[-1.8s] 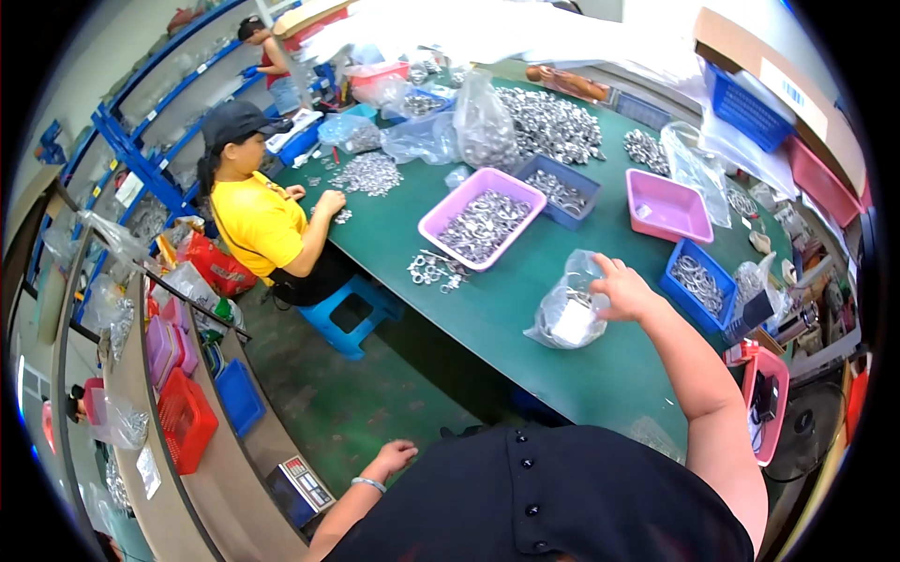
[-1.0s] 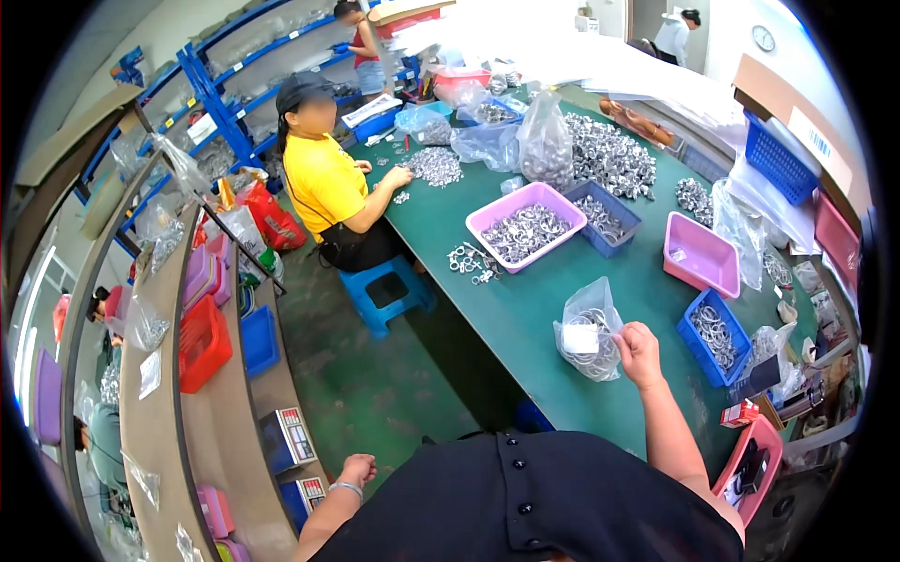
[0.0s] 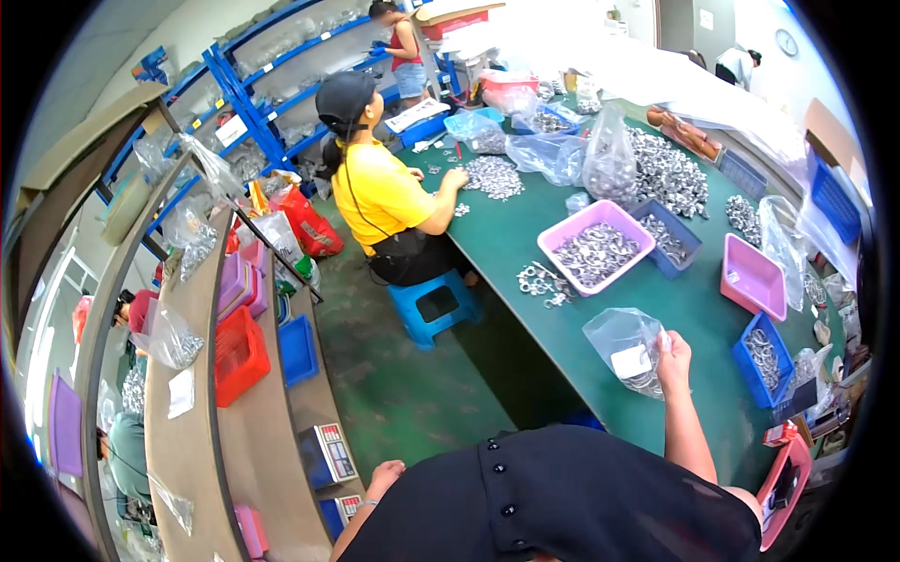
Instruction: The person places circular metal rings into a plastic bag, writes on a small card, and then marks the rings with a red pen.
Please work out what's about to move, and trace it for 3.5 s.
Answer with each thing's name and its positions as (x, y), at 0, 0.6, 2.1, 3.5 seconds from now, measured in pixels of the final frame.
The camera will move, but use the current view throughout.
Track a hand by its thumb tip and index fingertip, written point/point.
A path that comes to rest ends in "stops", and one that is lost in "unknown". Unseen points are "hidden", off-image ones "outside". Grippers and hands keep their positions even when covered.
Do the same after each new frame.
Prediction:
clear plastic bag of metal rings: (630, 351) (411, 306) (441, 265) (493, 221)
small white paper card: (630, 361) (406, 314) (432, 268) (489, 219)
left hand: (403, 461)/(406, 463) (354, 416)/(358, 424) unknown
right hand: (662, 331)/(657, 342) (426, 281)/(427, 292) (473, 256)/(467, 260) (509, 220)/(509, 225)

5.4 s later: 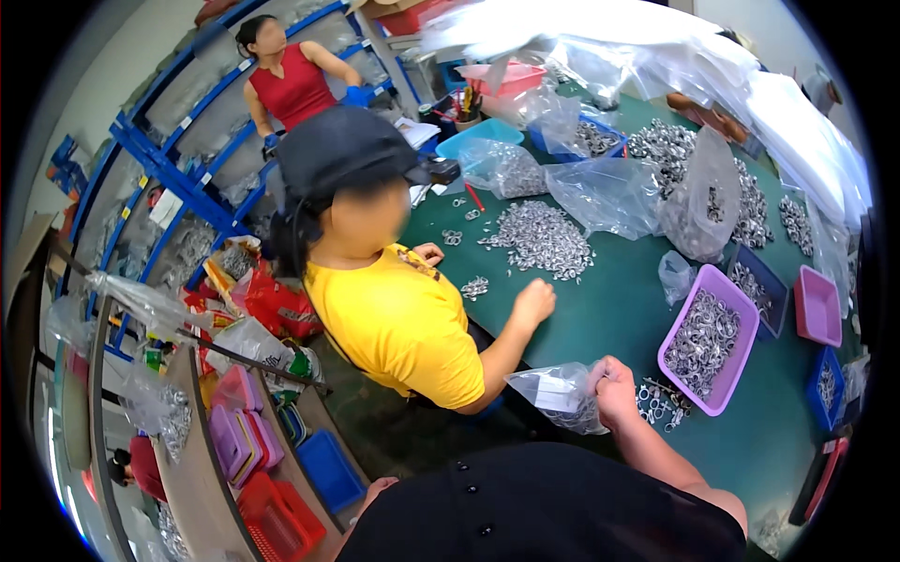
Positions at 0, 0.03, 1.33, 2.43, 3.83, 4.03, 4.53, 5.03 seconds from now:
clear plastic bag of metal rings: (565, 396) (563, 397) (374, 460) (308, 426) (278, 285) (280, 288) (287, 287) (277, 261)
small white paper card: (557, 393) (555, 394) (358, 474) hidden hidden hidden hidden hidden
handful of silver metal rings: hidden hidden hidden hidden (294, 246) (278, 261) hidden hidden
right hand: (598, 388)/(593, 380) (598, 390)/(592, 382) (355, 444)/(347, 442) (323, 414)/(313, 407) (286, 251)/(294, 242) (277, 265)/(278, 258) (297, 278)/(300, 275) (274, 271)/(289, 264)

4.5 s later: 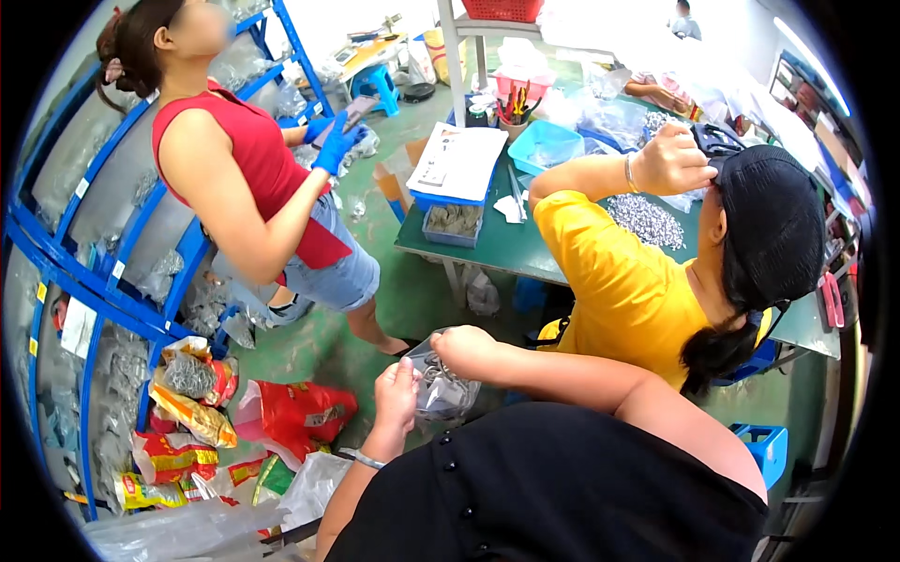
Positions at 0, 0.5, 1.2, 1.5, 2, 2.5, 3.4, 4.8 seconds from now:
clear plastic bag of metal rings: (442, 382) (381, 354) (325, 230) (341, 197) (303, 162) (346, 109) (406, 84) (403, 82)
small white paper card: hidden hidden (327, 245) (333, 207) hidden hidden hidden hidden
left hand: (405, 356)/(418, 373) (346, 333)/(356, 350) (299, 235)/(292, 248) (318, 209)/(307, 211) (302, 157)/(292, 160) (325, 103)/(317, 104) (397, 66)/(389, 65) (401, 61)/(393, 61)
right hand: (450, 362)/(447, 356) (398, 370)/(405, 349) (336, 225)/(343, 221) (342, 183)/(343, 177) (377, 212)/(380, 211) (393, 171)/(396, 171) (401, 178)/(407, 180) (390, 180)/(398, 184)

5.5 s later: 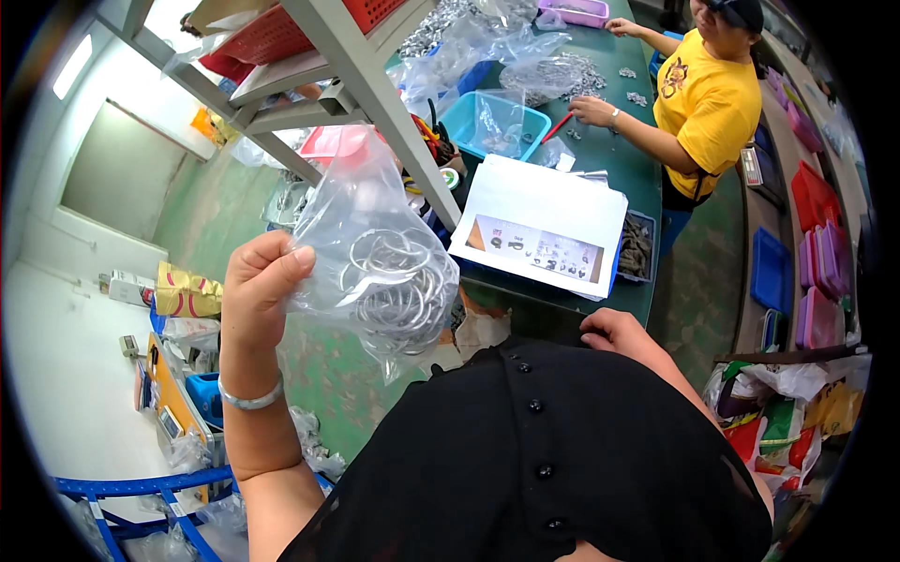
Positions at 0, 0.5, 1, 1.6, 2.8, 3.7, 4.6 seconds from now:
clear plastic bag of metal rings: (378, 274) (429, 271) (464, 297) (464, 351) (405, 304) (397, 302) (397, 310)
small white paper card: hidden (412, 294) (448, 307) hidden (591, 194) (548, 180) (553, 187)
left hand: (306, 255)/(299, 269) (337, 258)/(323, 277) (418, 263)/(393, 277) (440, 250)/(440, 265) (323, 263)/(325, 277) (309, 275)/(312, 285) (312, 280)/(315, 294)
right hand: (588, 340)/(587, 330) (581, 351)/(581, 340) (551, 293)/(537, 266) (476, 321)/(465, 322) (603, 187)/(607, 196) (555, 177)/(562, 185) (558, 183)/(567, 192)

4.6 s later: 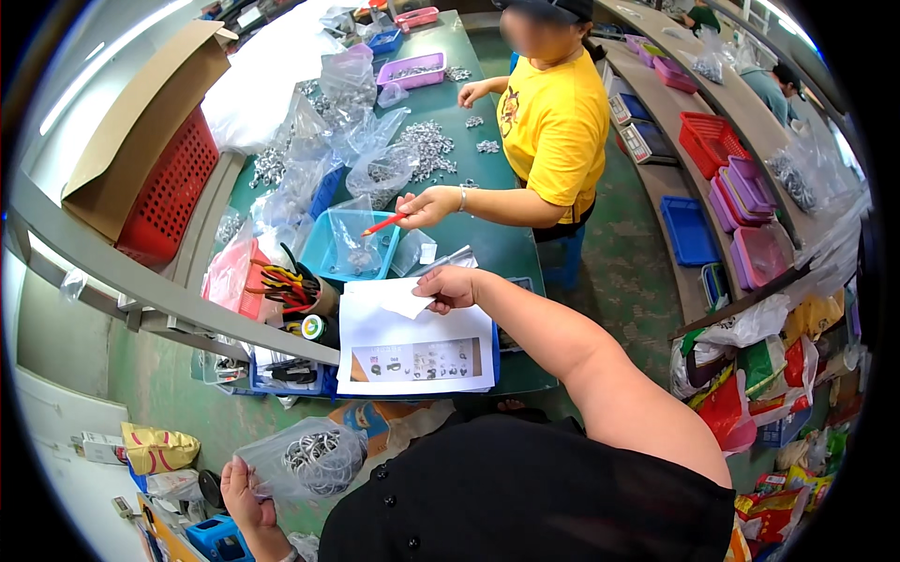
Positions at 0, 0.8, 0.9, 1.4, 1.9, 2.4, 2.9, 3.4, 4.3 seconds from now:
clear plastic bag of metal rings: (308, 461) (313, 464) (314, 467) (322, 467) (334, 474) (327, 471) (336, 471) (335, 470) (360, 492)
small white paper card: (408, 298) (417, 308) (419, 311) (432, 339) (356, 425) (362, 451) (366, 469) (364, 463) hidden
red pencil: (385, 222) (385, 222) (385, 222) (385, 222) hidden hidden hidden (406, 270) (552, 478)
left hand: (233, 457)/(239, 467) (239, 461)/(246, 471) (240, 463)/(248, 474) (251, 463)/(260, 470) (260, 461)/(270, 469) (270, 454)/(278, 463) (259, 460)/(268, 469) (255, 474)/(268, 483) (292, 464)/(297, 474)
right hand: (412, 293)/(423, 297) (421, 299)/(431, 305) (423, 302)/(432, 307) (435, 324)/(447, 330) (374, 408)/(378, 402) (363, 479)/(359, 465) (462, 275)/(461, 241) (443, 241)/(441, 237) (559, 434)/(554, 434)

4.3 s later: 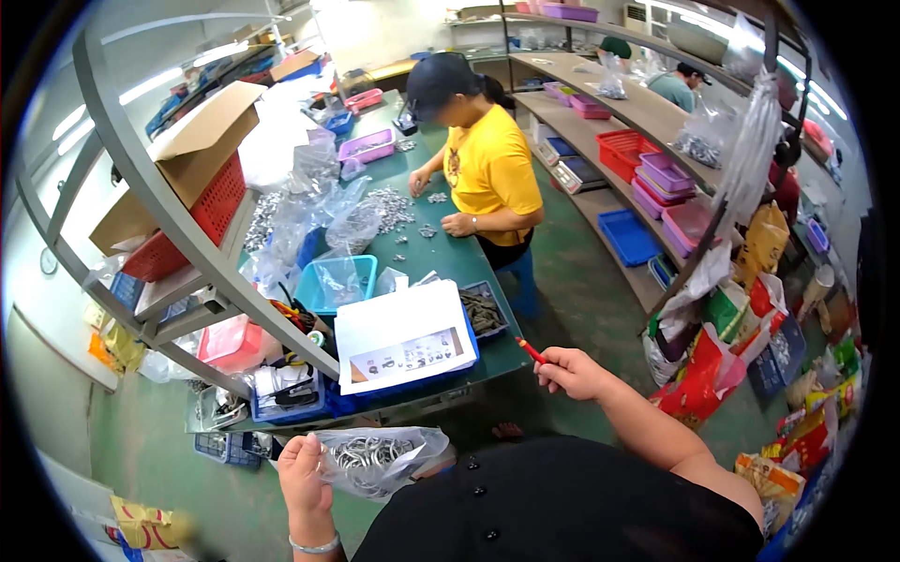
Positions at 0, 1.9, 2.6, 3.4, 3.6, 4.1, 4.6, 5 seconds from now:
clear plastic bag of metal rings: (377, 458) (601, 168) (540, 117) (445, 91) (432, 92) (396, 95) (389, 110) (386, 112)
small white paper card: hidden (608, 171) (549, 119) hidden hidden hidden (386, 97) (382, 116)
red pencil: (536, 355) (611, 149) (532, 99) (443, 77) (428, 78) (394, 76) (395, 93) (391, 93)
left hand: (309, 435)/(315, 446) (593, 143)/(595, 150) (522, 104)/(525, 108) (437, 91)/(434, 93) (436, 102)/(435, 105) (401, 92)/(398, 90) (392, 99)/(390, 97) (396, 112)/(394, 115)
right hand: (541, 369)/(538, 373) (607, 162)/(604, 155) (530, 107)/(532, 108) (439, 80)/(441, 81) (424, 79)/(426, 80) (391, 79)/(392, 80) (397, 98)/(399, 98) (395, 99)/(397, 101)

